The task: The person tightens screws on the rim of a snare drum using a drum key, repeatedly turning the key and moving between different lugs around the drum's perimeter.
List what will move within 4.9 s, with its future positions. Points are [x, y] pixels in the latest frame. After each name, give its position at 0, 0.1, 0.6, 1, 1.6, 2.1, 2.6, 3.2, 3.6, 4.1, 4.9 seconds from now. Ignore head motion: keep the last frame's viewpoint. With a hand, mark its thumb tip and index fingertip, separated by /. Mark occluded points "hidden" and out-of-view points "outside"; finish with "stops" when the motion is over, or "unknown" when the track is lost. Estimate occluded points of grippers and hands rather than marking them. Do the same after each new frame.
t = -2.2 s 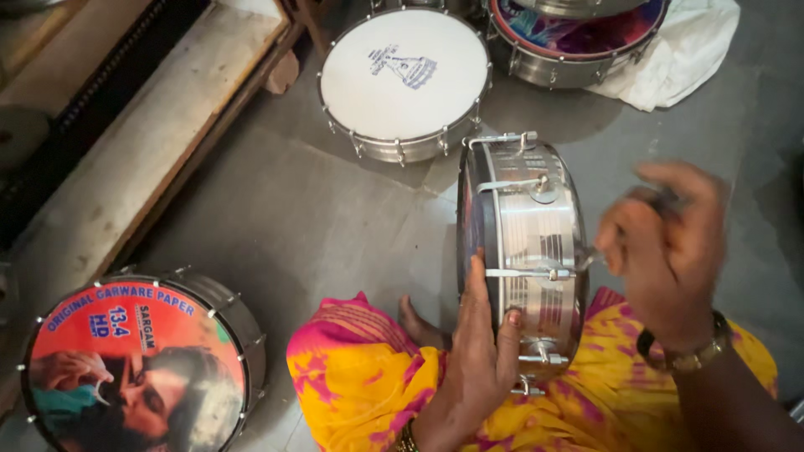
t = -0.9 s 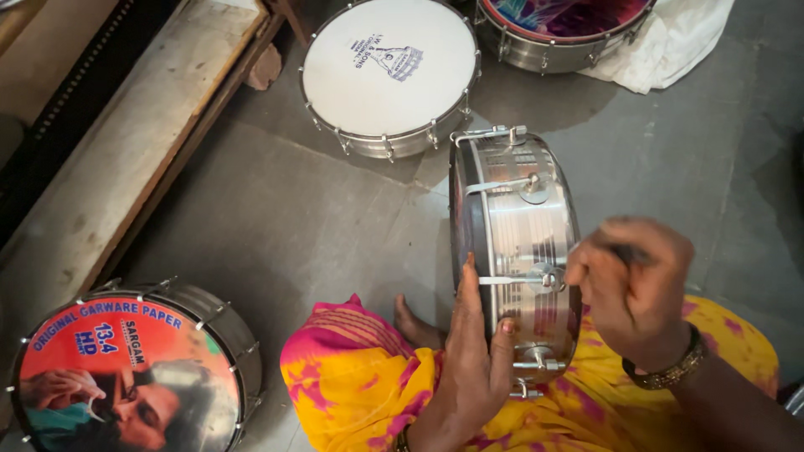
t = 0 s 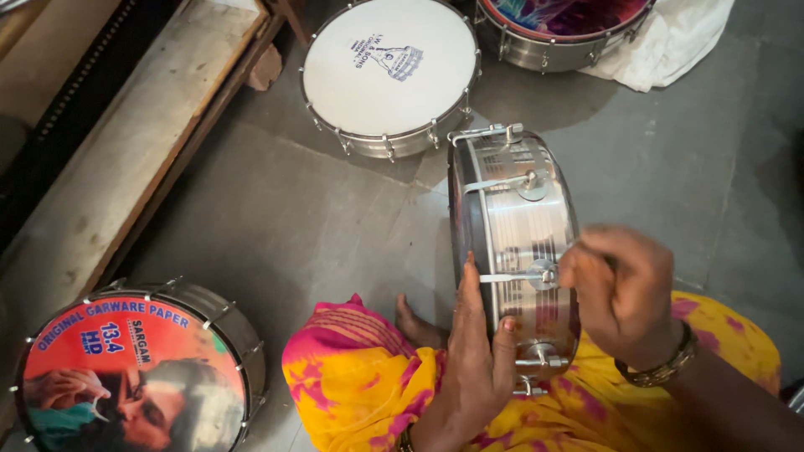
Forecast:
small metal wrench: [583, 266] [569, 234] [586, 280] [590, 246] [624, 258] [600, 273] [601, 242] [589, 313] [589, 311] [575, 231] [585, 295]
right hand: [582, 257]/[588, 232] [577, 218]/[576, 188] [599, 276]/[608, 260] [598, 220]/[602, 184] [622, 245]/[653, 203] [606, 271]/[618, 250] [613, 216]/[616, 178] [611, 361]/[584, 342] [607, 356]/[616, 351] [577, 207]/[570, 179] [592, 306]/[599, 301]

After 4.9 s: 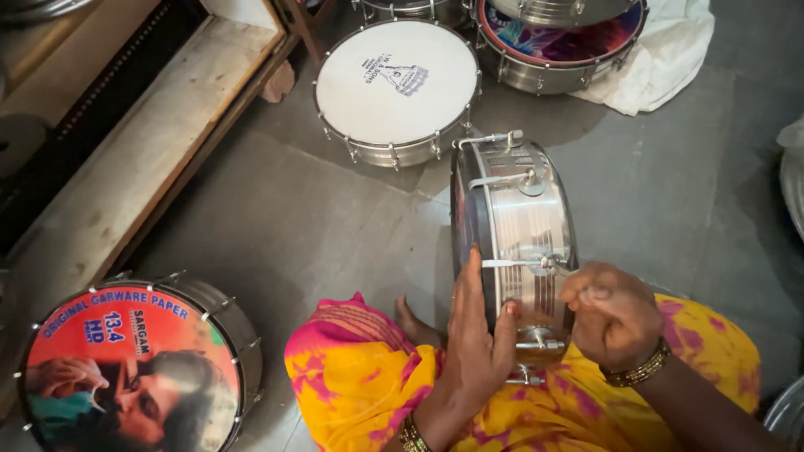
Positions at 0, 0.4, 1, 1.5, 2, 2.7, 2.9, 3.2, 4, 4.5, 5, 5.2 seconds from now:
steel drum with hook lugs: [514, 254] [522, 249] [519, 247] [521, 240] [518, 250] [517, 235] [518, 234] [516, 237] [518, 242] [519, 243] [539, 270] [530, 268]
small metal wrench: [580, 281] [585, 230] [584, 274] [595, 230] [621, 256] [588, 293] [601, 277] [581, 222] [589, 276] [590, 226] [590, 250] [613, 246]
left hand: [507, 305]/[468, 253] [511, 307]/[478, 253] [506, 302]/[471, 251] [511, 306]/[481, 252] [503, 303]/[467, 253] [507, 310]/[471, 255] [506, 308]/[471, 255] [505, 307]/[468, 256] [508, 310]/[474, 256] [504, 312]/[475, 257] [511, 257]/[474, 204] [501, 223]/[462, 175]
right hand: [586, 292]/[593, 285] [587, 195]/[585, 174] [596, 276]/[599, 268] [599, 207]/[602, 187] [634, 239]/[651, 218] [604, 312]/[593, 306] [602, 285]/[625, 266] [583, 198]/[585, 169] [597, 278]/[602, 271] [587, 198]/[591, 177] [587, 224]/[583, 202] [635, 211]/[641, 184]

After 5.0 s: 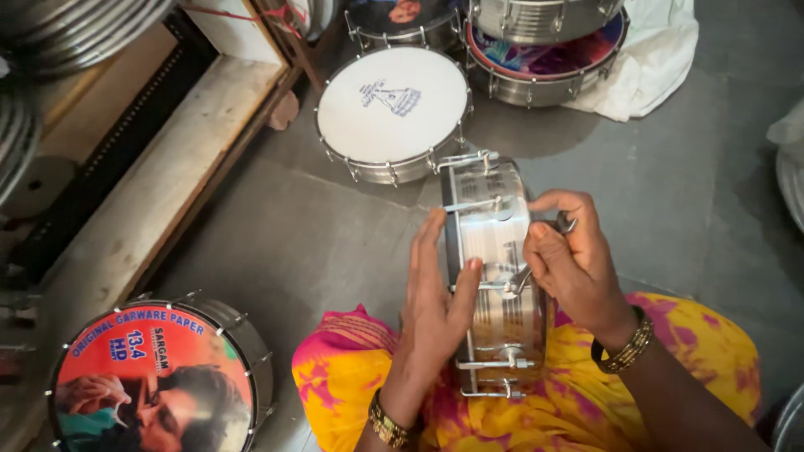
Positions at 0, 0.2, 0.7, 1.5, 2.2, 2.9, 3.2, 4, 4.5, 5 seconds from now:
steel drum with hook lugs: [498, 274] [496, 273] [486, 264] [466, 280] [481, 281] [477, 272] [466, 271] [468, 259] [459, 256] [466, 257]
small metal wrench: [543, 254] [561, 249] [569, 238] hidden hidden [553, 226] [591, 219] [562, 261] [544, 282] [506, 222]
left hand: [472, 262]/[436, 216] [467, 232]/[430, 190] [442, 242]/[411, 207] [414, 263]/[386, 230] [454, 321]/[412, 289] [456, 316]/[418, 281] [451, 311]/[415, 277] [430, 282]/[426, 272] [438, 292]/[405, 269] [452, 304]/[417, 272]
right hand: [538, 230]/[535, 210] [578, 216]/[582, 191] [563, 211]/[570, 203] [507, 259]/[493, 264] [519, 249]/[506, 258] [557, 215]/[569, 204] [603, 202]/[618, 174] [578, 262]/[592, 221] [554, 283]/[555, 254] [504, 200]/[498, 172]

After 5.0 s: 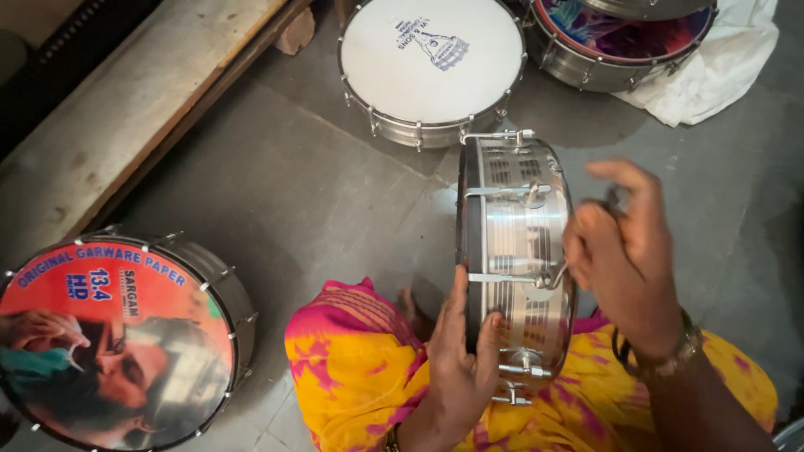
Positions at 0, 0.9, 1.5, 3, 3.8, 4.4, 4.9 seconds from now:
small metal wrench: [583, 239] [566, 241] [578, 294] [616, 268] [585, 235] [577, 237] [632, 245]
right hand: [588, 212]/[587, 177] [567, 215]/[569, 171] [567, 295]/[568, 291] [628, 252]/[654, 232] [588, 198]/[588, 158] [573, 215]/[579, 166] [631, 238]/[677, 181]

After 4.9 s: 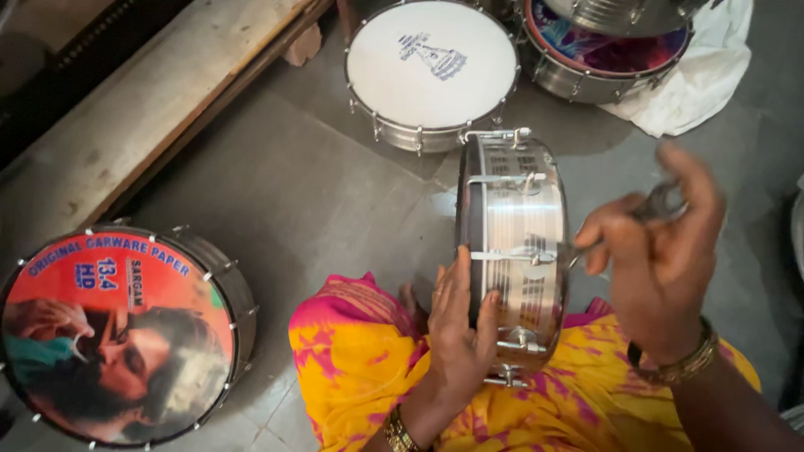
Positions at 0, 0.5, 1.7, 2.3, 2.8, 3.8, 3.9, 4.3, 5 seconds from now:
steel drum with hook lugs: [511, 257] [512, 244] [513, 248] [508, 256] [510, 243] [502, 268] [494, 269] [496, 271] [500, 283]
small metal wrench: [621, 226] [583, 251] [576, 217] [576, 258] [569, 230] [602, 231] [570, 246] [567, 239] [562, 229]
left hand: [492, 294]/[461, 251] [490, 290]/[460, 243] [493, 292]/[463, 245] [498, 300]/[458, 250] [489, 289]/[460, 239] [427, 213]/[429, 205] [433, 208]/[439, 208] [462, 255]/[465, 245] [466, 277]/[479, 281]
right hand: [620, 220]/[661, 165] [577, 253]/[611, 205] [574, 192]/[587, 139] [583, 254]/[613, 221] [565, 221]/[584, 171] [602, 203]/[601, 196] [564, 224]/[565, 235] [541, 242]/[526, 249] [556, 223]/[546, 217]

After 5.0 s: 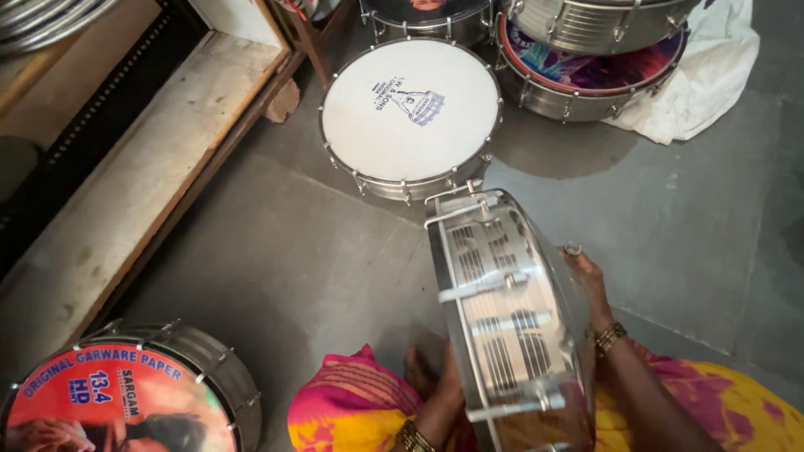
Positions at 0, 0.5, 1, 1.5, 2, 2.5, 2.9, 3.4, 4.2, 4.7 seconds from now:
steel drum with hook lugs: [513, 326] [510, 319] [532, 359] [518, 358] [506, 340] [513, 341] [512, 351] [513, 343] [515, 349] [512, 339]
small metal wrench: [573, 261] [574, 268] [669, 280] [635, 366] [623, 354] [655, 329] [607, 364] [634, 338] [611, 320] [576, 314]
left hand: [475, 325]/[490, 326] [432, 372]/[429, 285] [517, 374]/[469, 334] [512, 376]/[469, 336] [505, 384]/[459, 319] [505, 382]/[456, 316] [507, 388]/[460, 326] [501, 380]/[457, 315] [504, 384]/[458, 319] [499, 381]/[453, 316]
right hand: [565, 255]/[554, 248] [562, 260]/[552, 269] [683, 264]/[666, 250] [637, 358]/[672, 321] [629, 336]/[650, 313] [661, 306]/[687, 285] [606, 347]/[614, 327] [645, 314]/[664, 290] [616, 279]/[610, 238] [572, 289]/[573, 252]

